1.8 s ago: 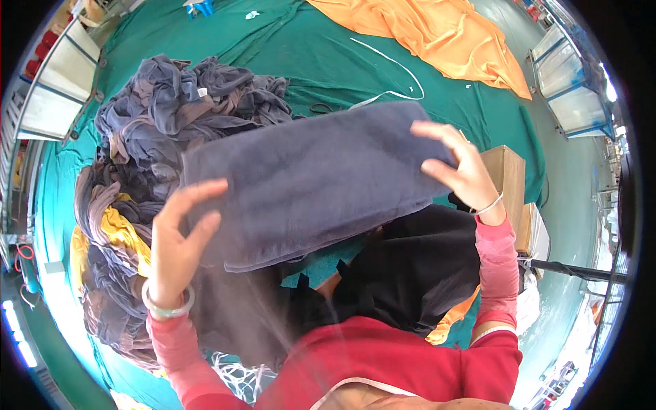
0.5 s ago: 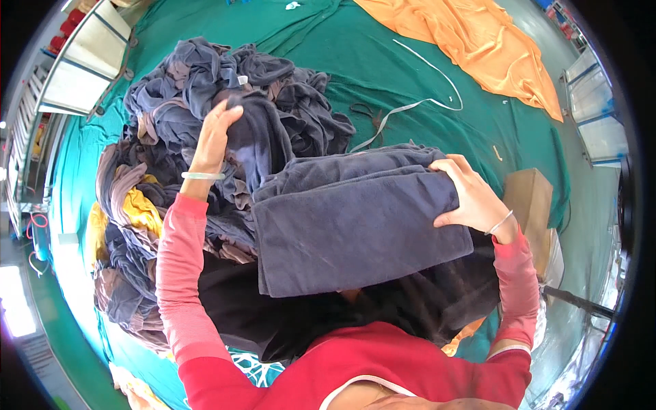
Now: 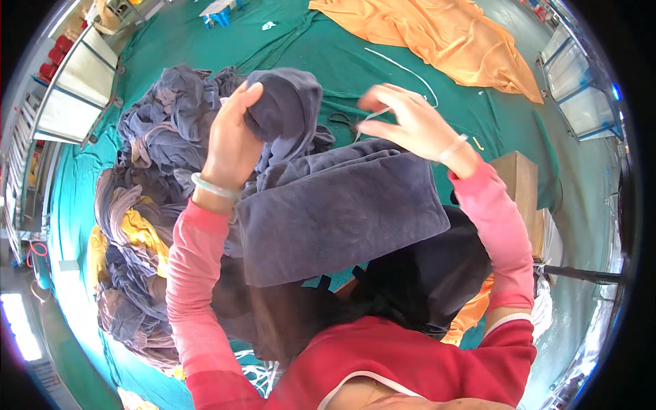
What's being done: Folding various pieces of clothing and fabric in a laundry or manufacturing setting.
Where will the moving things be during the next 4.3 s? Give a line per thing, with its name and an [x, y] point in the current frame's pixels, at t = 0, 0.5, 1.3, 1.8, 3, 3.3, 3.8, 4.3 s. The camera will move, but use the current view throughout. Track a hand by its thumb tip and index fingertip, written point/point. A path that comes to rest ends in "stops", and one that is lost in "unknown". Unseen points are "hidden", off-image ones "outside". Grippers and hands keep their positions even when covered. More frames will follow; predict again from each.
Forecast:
blue-grey towel: [285, 113] [315, 83] [305, 103] [313, 88] [364, 104] [367, 189] [369, 195] [380, 210]
left hand: [249, 88]/[270, 75] [244, 98]/[252, 96] [300, 91]/[300, 73] [196, 90]/[212, 85] [191, 166]/[187, 135] [194, 319]/[199, 314] [230, 291]/[235, 280] [208, 232]/[220, 221]
right hand: [362, 134]/[364, 105] [345, 53]/[331, 44] [329, 101]/[325, 84] [441, 37]/[429, 27] [507, 95]/[505, 77] [550, 220]/[549, 204] [501, 223]/[494, 210] [479, 152]/[470, 150]

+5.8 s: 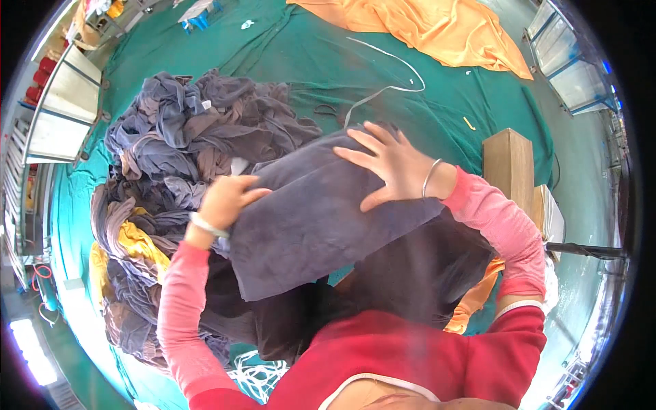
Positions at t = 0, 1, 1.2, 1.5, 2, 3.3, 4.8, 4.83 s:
blue-grey towel: [328, 220] [335, 234] [335, 234] [335, 234] [335, 234] [335, 234] hidden hidden
blue-grey towel: hidden [224, 104] [191, 97] [238, 118] [251, 123] [310, 133] [322, 230] [324, 227]
left hand: [266, 193]/[257, 175] [245, 135]/[204, 57] [244, 135]/[247, 125] [230, 111]/[237, 99] [262, 113]/[251, 111] [160, 209]/[166, 206] [285, 233]/[266, 186] [291, 222]/[275, 175]
right hand: [368, 205]/[343, 148] [203, 79]/[208, 79] [191, 2]/outside [270, 118]/[266, 115] [294, 110]/[286, 103] [518, 83]/[510, 71] [382, 223]/[342, 164] [378, 223]/[337, 162]

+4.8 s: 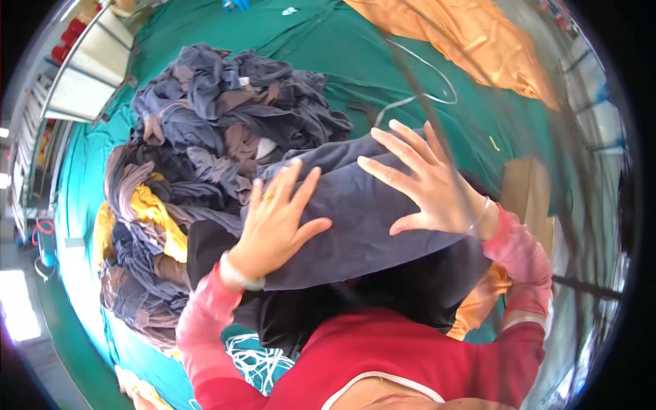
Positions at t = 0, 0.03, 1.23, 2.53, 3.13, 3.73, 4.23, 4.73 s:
mauve towel with logo: hidden hidden [253, 82] [386, 54] [344, 69] [316, 53] [360, 104] [380, 239]
left hand: [309, 220]/[297, 171] [316, 211]/[306, 162] [194, 63]/[215, 41] [302, 95]/[319, 96] [194, 71]/[204, 62] [185, 81]/[184, 73] [194, 218]/[202, 209] [243, 376]/[264, 365]
right hand: [406, 223]/[378, 160] [401, 223]/[372, 157] [377, 164]/[360, 91] [507, 29]/outside [473, 32]/[455, 28] [468, 34]/[464, 38] [554, 116]/[540, 118] [535, 289]/[530, 265]

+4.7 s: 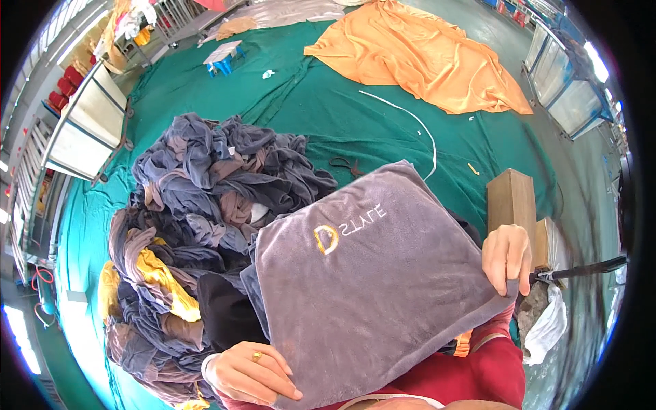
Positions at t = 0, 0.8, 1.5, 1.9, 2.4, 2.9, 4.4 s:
mauve towel with logo: [369, 282] [335, 200] [333, 255] [340, 253] stops
blue-grey towel: hidden hidden hidden hidden [190, 219] [252, 163] [286, 159]
left hand: [256, 408]/[274, 398] [239, 233]/[223, 196] [305, 289]/[300, 243] [243, 283]/[241, 273] [194, 233]/[186, 231] [267, 167]/[254, 143] [300, 177]/[304, 153]
right hand: [521, 294]/[512, 274] [433, 163]/[425, 138] [381, 272]/[359, 221] [389, 263]/[367, 207] [384, 262]/[363, 208] [271, 201]/[263, 140] [314, 157]/[325, 150]

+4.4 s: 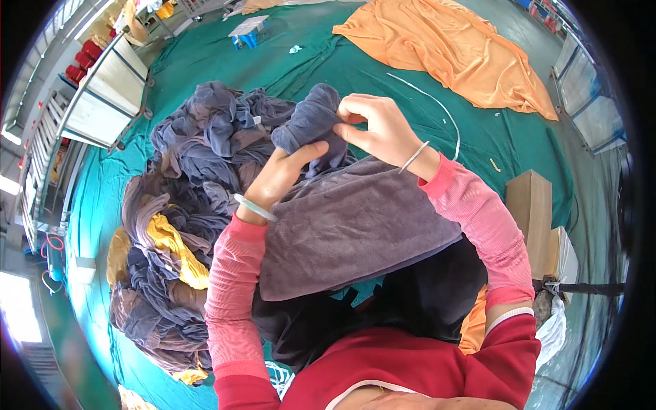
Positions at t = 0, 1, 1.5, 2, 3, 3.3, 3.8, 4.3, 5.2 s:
blue-grey towel: [311, 125] [331, 131] [341, 115] [356, 111] [371, 212] [344, 223] [342, 229] stops
left hand: [322, 147]/[328, 123] [301, 132]/[303, 114] [240, 120]/[237, 107] [210, 152]/[208, 129] [301, 238]/[277, 191] [267, 271]/[256, 237] [182, 251]/[179, 246] [185, 257]/[179, 259] [186, 266]/[181, 266]
right hand: [338, 128]/[350, 122] [395, 85]/[391, 81] [441, 68]/[428, 68] [490, 76]/[477, 74] [455, 203]/[454, 165] [449, 220]/[443, 195] [548, 349]/[504, 364] [549, 320]/[514, 362] [552, 322]/[532, 366]

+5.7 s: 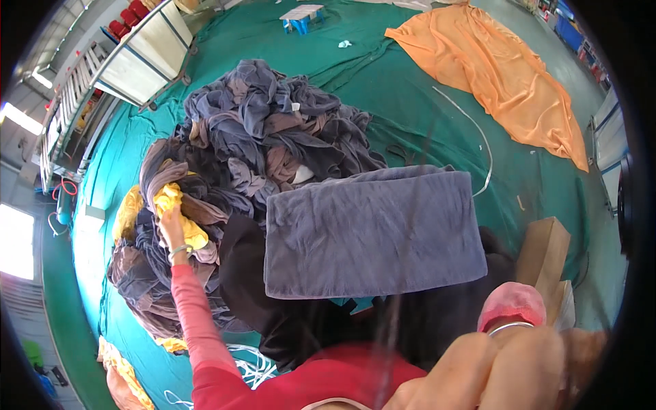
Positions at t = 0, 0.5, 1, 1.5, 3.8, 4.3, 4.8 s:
yellow satin cloth: [176, 210] [144, 210] [111, 159] [201, 99] [181, 62] [209, 70] [430, 36]
left hand: [175, 206]/[176, 213] [62, 203]/[71, 194] unknown
right hand: [541, 376]/outside [530, 388]/outside [235, 216]/[231, 151] [232, 59]/[243, 61] unknown

